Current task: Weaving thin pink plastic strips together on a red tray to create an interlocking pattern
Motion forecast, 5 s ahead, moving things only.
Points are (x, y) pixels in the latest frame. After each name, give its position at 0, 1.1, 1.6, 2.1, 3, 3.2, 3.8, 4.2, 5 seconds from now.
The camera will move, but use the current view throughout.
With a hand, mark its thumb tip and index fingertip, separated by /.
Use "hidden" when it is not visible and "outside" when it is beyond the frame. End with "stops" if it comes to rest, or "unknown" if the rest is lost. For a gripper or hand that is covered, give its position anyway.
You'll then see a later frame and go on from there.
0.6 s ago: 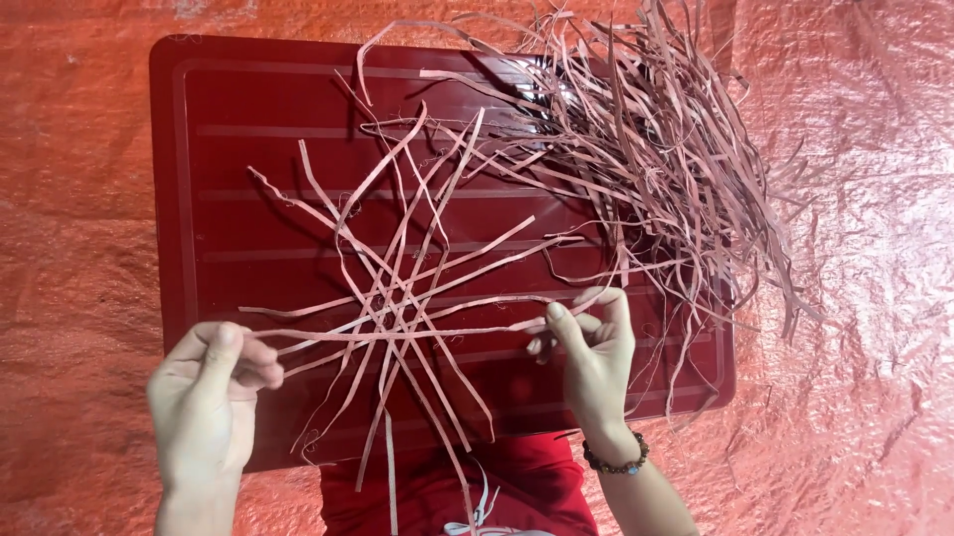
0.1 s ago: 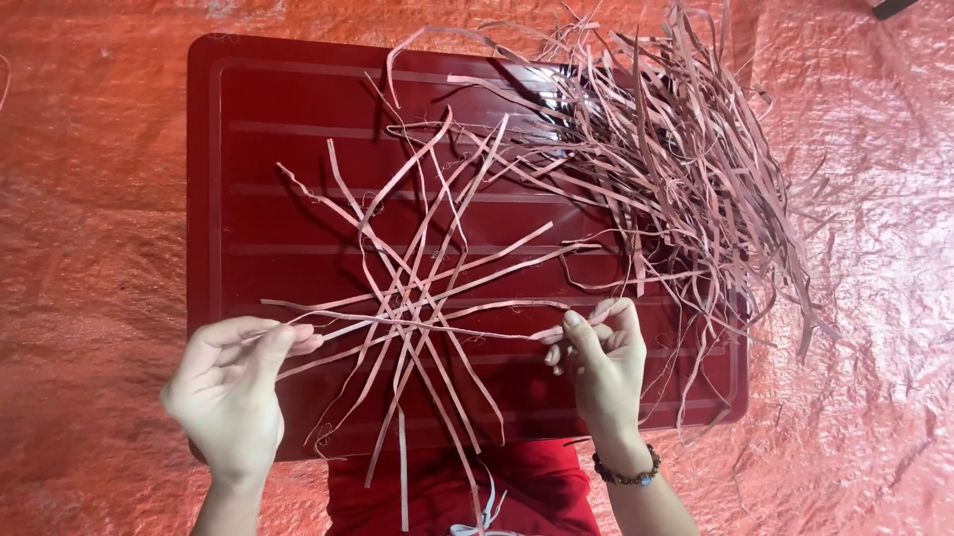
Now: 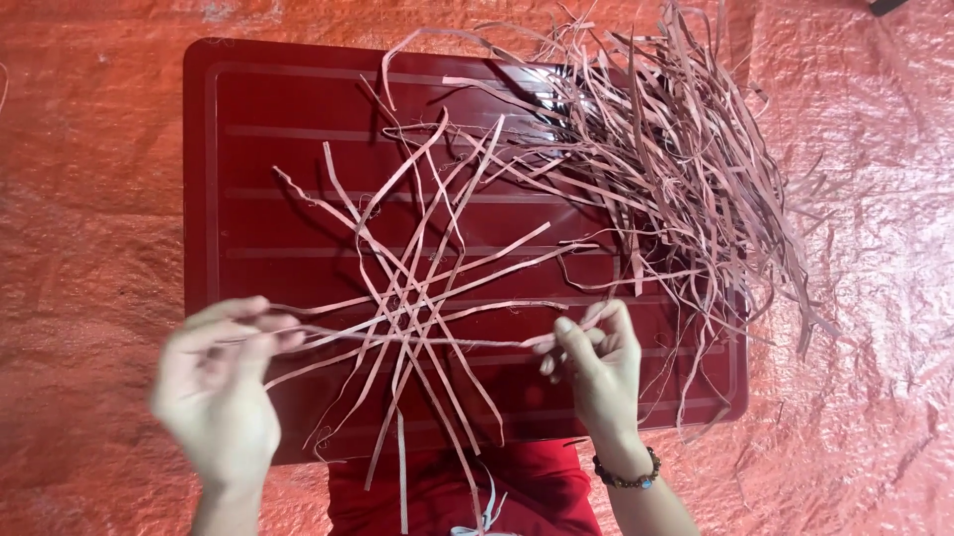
thin pink plastic strip: (417, 339) (395, 331) (409, 321) (432, 298) (491, 233) (494, 233) (488, 238) (486, 237) (422, 247)
left hand: (262, 333)/(248, 330) (176, 281)/(167, 287) (547, 371)/(546, 364) (543, 388)/(535, 376) (535, 371)/(538, 367) (535, 371)/(537, 367) (532, 375)/(534, 374) (532, 366)/(534, 375) (528, 368)/(523, 378)
right hand: (560, 324)/(581, 328) (564, 339)/(530, 351) (509, 381)/(523, 397) (545, 383)/(538, 380) (548, 379)/(541, 367) (549, 380)/(539, 366) (541, 388)/(538, 370) (539, 387)/(534, 371) (531, 380)/(528, 372)

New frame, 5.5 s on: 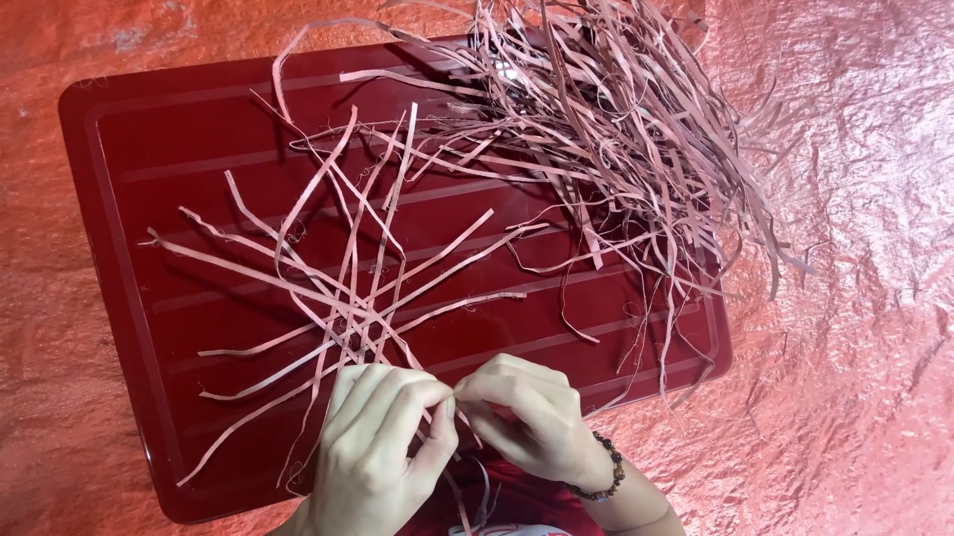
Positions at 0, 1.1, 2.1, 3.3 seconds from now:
thin pink plastic strip: (325, 299) (334, 298) (374, 306) (415, 360)
left hand: (448, 392)/(446, 402) (453, 398)/(453, 407) (455, 410)/(454, 414) (490, 460)/(495, 404)
right hand: (459, 401)/(461, 395) (463, 413)/(468, 404) (494, 424)/(492, 419) (661, 434)/(645, 433)

